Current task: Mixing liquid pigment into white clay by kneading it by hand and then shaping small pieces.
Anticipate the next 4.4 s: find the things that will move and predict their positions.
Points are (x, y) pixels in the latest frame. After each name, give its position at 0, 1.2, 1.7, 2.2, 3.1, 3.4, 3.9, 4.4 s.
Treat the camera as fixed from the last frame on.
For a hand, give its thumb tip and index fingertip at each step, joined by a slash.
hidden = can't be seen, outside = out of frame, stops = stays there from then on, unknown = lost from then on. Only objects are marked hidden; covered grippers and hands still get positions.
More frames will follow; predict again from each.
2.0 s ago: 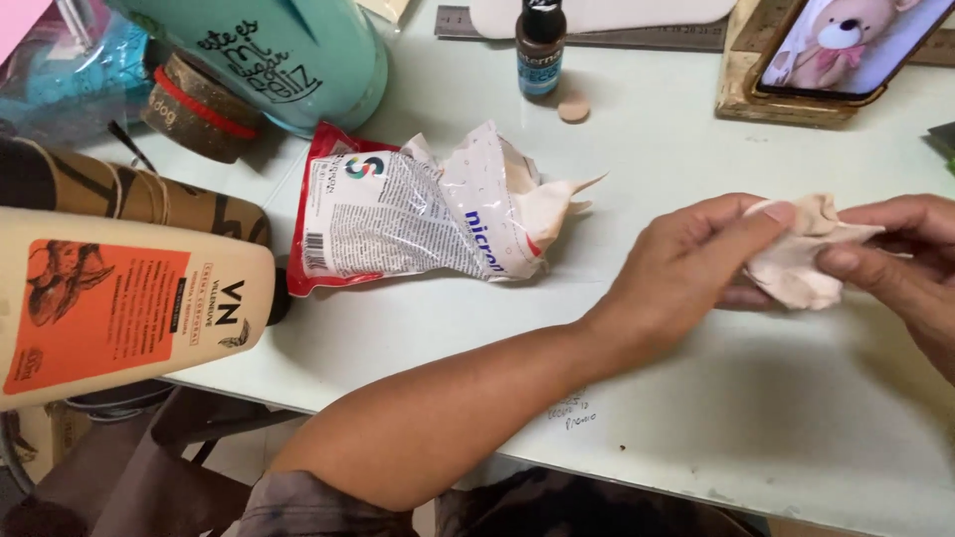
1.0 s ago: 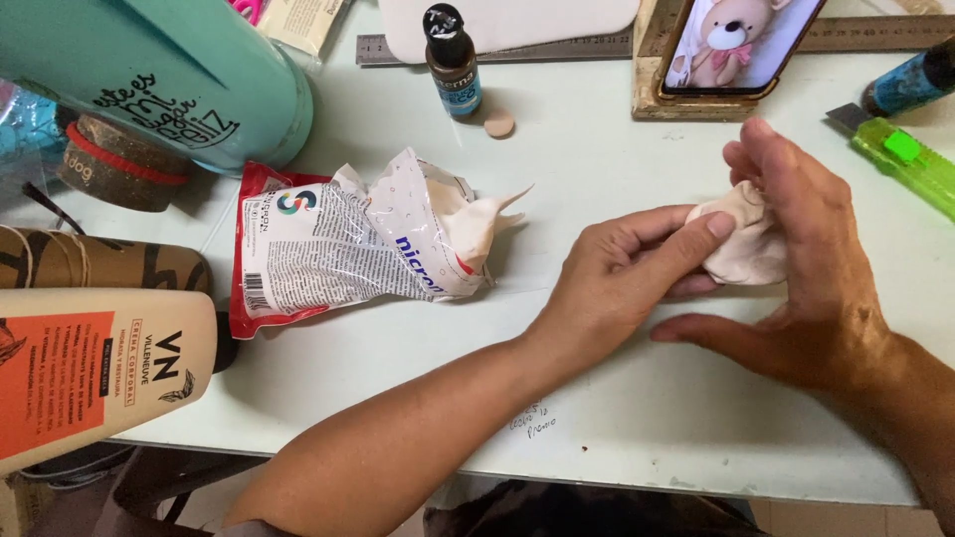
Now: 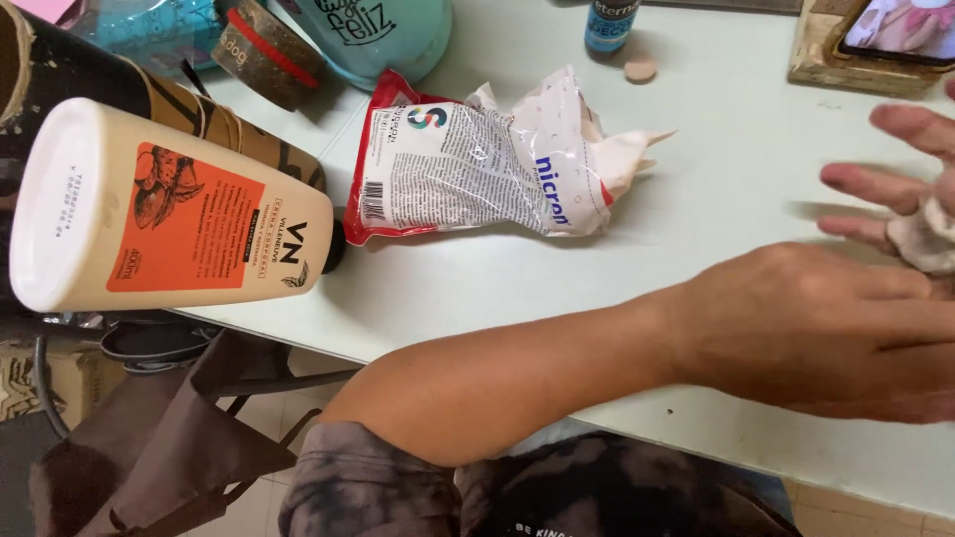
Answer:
lump of white clay: (928, 231) (626, 217) outside outside hidden hidden hidden hidden
left hand: outside/(938, 353) (608, 202)/(600, 168) unknown
right hand: outside/(936, 95) (603, 231)/(621, 244) outside unknown

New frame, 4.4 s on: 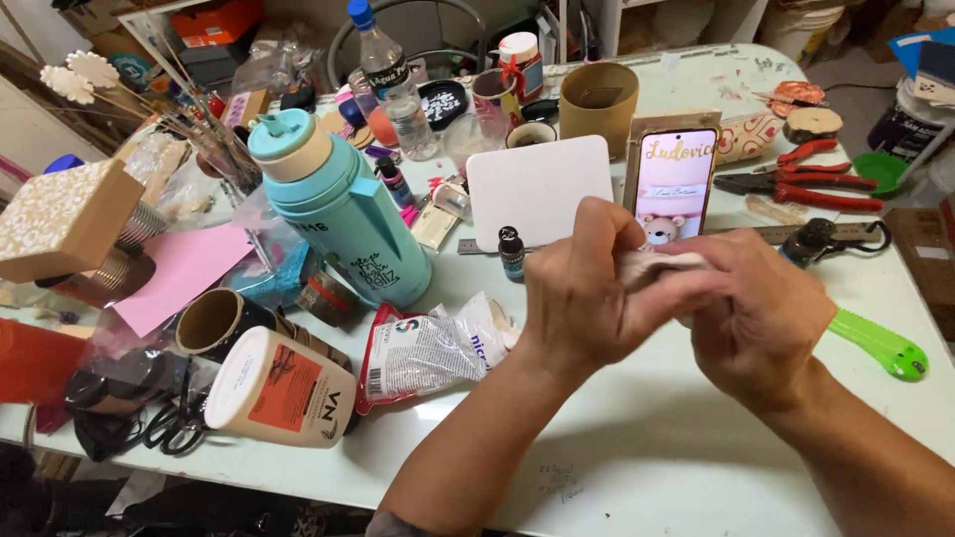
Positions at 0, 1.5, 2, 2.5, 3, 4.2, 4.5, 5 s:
lump of white clay: (657, 268) (705, 266) (712, 228) (683, 292) (693, 268) (614, 281) (586, 289) (709, 271)
left hand: (715, 297)/(623, 244) (718, 290)/(659, 296) (712, 251)/(674, 175) (661, 251)/(658, 294) (622, 206)/(672, 218) (634, 238)/(607, 278) (598, 230)/(573, 295) (673, 248)/(679, 232)
right hand: (703, 291)/(676, 249) (717, 297)/(702, 277) (781, 228)/(742, 212) (722, 278)/(641, 206) (677, 306)/(685, 201) (748, 359)/(650, 287) (775, 280)/(686, 223) (730, 206)/(732, 271)

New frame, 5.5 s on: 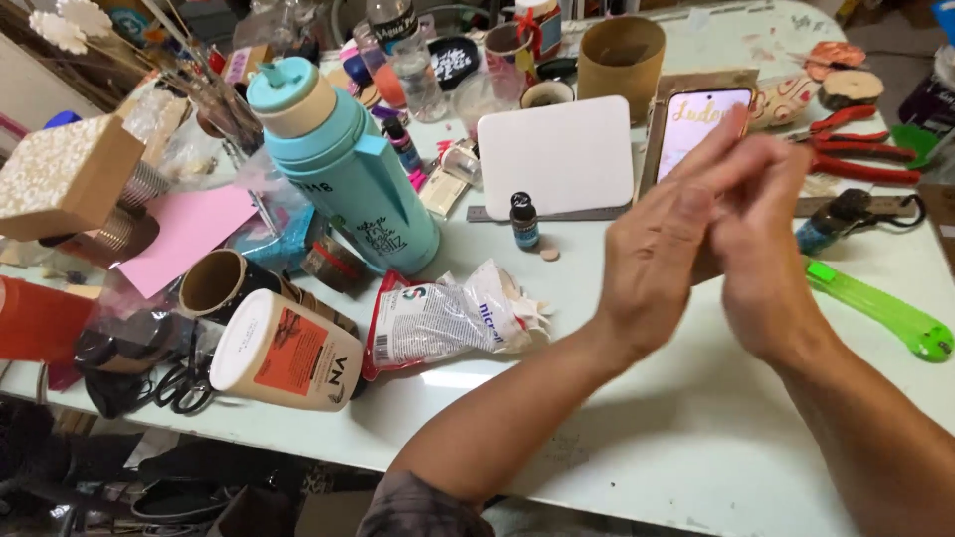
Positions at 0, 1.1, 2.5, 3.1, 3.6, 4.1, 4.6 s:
lump of white clay: hidden (767, 395) (713, 307) (706, 311) (693, 305) (680, 300) (689, 314)
left hand: (702, 190)/(753, 146) (792, 341)/(797, 257) (714, 349)/(722, 184) (643, 230)/(742, 199) (746, 304)/(711, 168) (671, 302)/(666, 268) (663, 312)/(664, 294)
right hand: (711, 203)/(744, 177) (811, 463)/(898, 293) (717, 316)/(757, 189) (779, 233)/(704, 224) (752, 174)/(672, 194) (690, 321)/(649, 260) (687, 299)/(683, 287)

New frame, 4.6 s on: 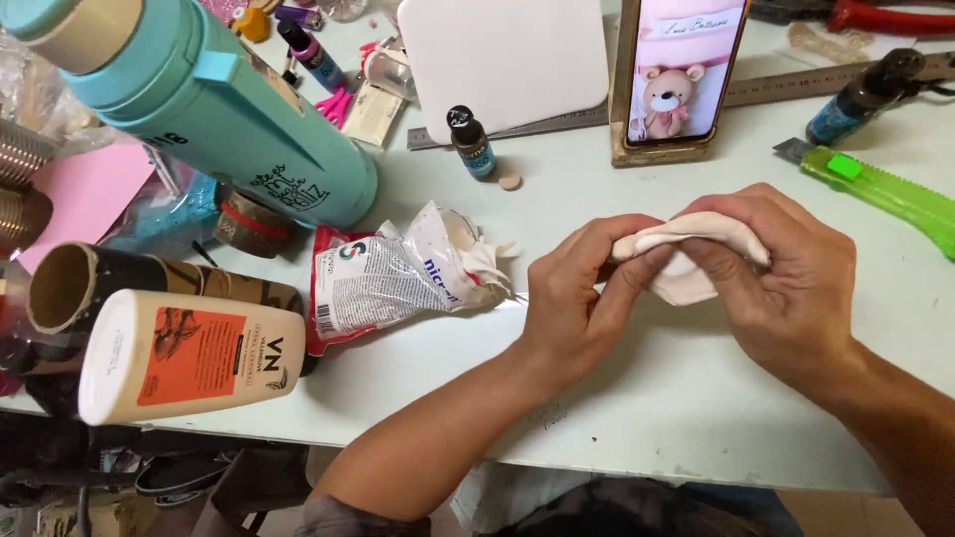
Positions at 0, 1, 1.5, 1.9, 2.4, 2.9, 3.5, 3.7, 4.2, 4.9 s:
lump of white clay: (689, 254) (656, 240) (647, 234) (644, 290) (643, 278) (639, 284) (671, 246) (663, 252) (669, 252) (668, 229)
left hand: (655, 256)/(656, 229) (680, 290)/(644, 210) (634, 231)/(628, 213) (626, 287)/(627, 231) (617, 285)/(635, 237) (619, 284)/(618, 258) (629, 241)/(650, 212) (633, 246)/(650, 219) (628, 241)/(658, 246) (660, 267)/(661, 202)
right hand: (687, 232)/(682, 215) (680, 247)/(676, 208) (678, 257)/(658, 239) (692, 298)/(640, 256) (675, 256)/(647, 239) (658, 279)/(630, 240) (697, 201)/(691, 187) (693, 222)/(676, 190) (673, 275)/(644, 235) (679, 242)/(663, 204)

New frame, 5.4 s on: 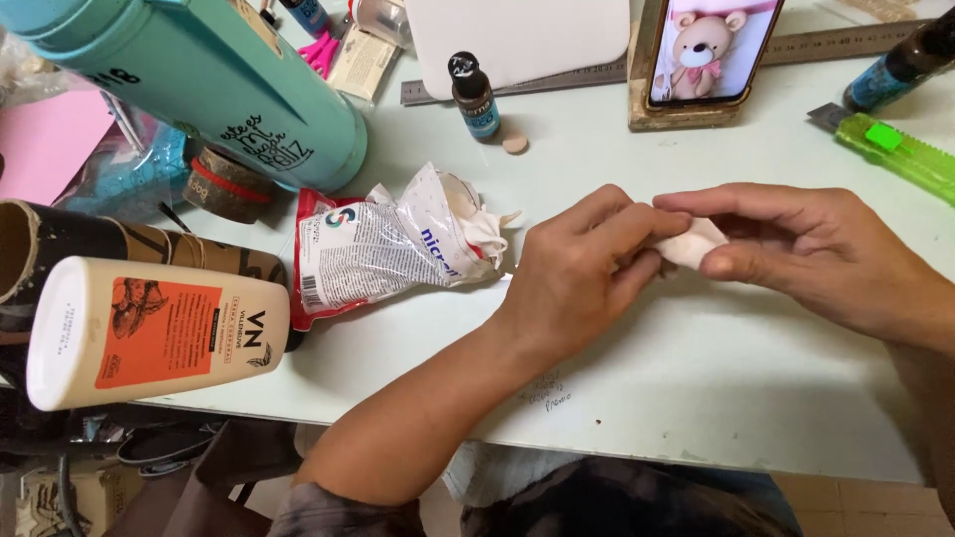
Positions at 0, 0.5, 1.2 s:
lump of white clay: (689, 243) (681, 240) (675, 202)
left hand: (660, 247)/(679, 217) (645, 258)/(674, 209) (641, 188)/(653, 159)
right hand: (703, 269)/(663, 206) (701, 220)/(674, 199) (738, 223)/(694, 152)

